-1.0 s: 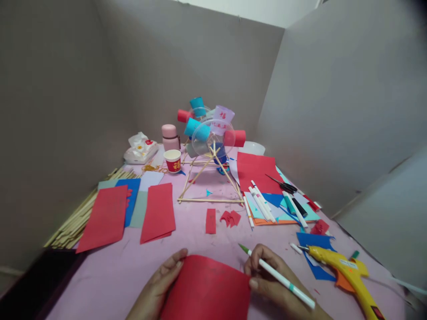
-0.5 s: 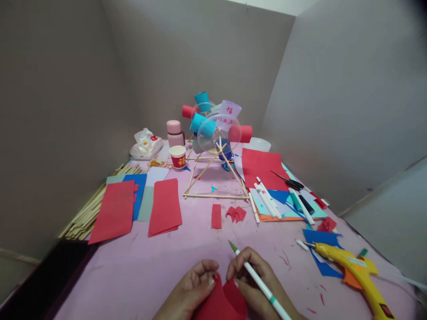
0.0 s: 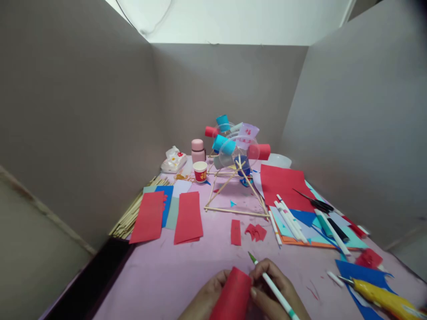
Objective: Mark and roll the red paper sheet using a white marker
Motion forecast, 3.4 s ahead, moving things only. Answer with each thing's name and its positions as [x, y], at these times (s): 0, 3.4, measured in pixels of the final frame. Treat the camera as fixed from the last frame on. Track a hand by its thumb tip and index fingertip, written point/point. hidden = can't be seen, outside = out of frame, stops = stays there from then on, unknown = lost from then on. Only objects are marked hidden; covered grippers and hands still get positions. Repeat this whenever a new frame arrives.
red paper sheet: [233, 296] [206, 232]
white marker with green tip: [274, 287] [279, 251]
left hand: [239, 274]/[240, 283] [211, 241]/[207, 252]
right hand: [250, 288]/[254, 284] [254, 236]/[260, 243]

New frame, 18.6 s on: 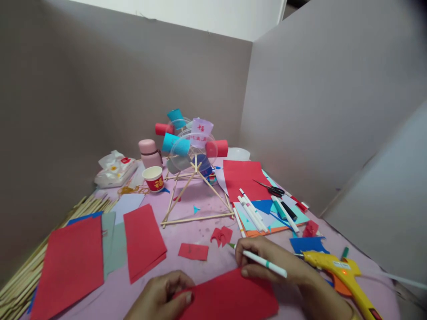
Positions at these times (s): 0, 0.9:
red paper sheet: [230, 297] [223, 308]
white marker with green tip: [260, 260] [258, 273]
right hand: [244, 276]/[242, 269] [247, 268]/[250, 264]

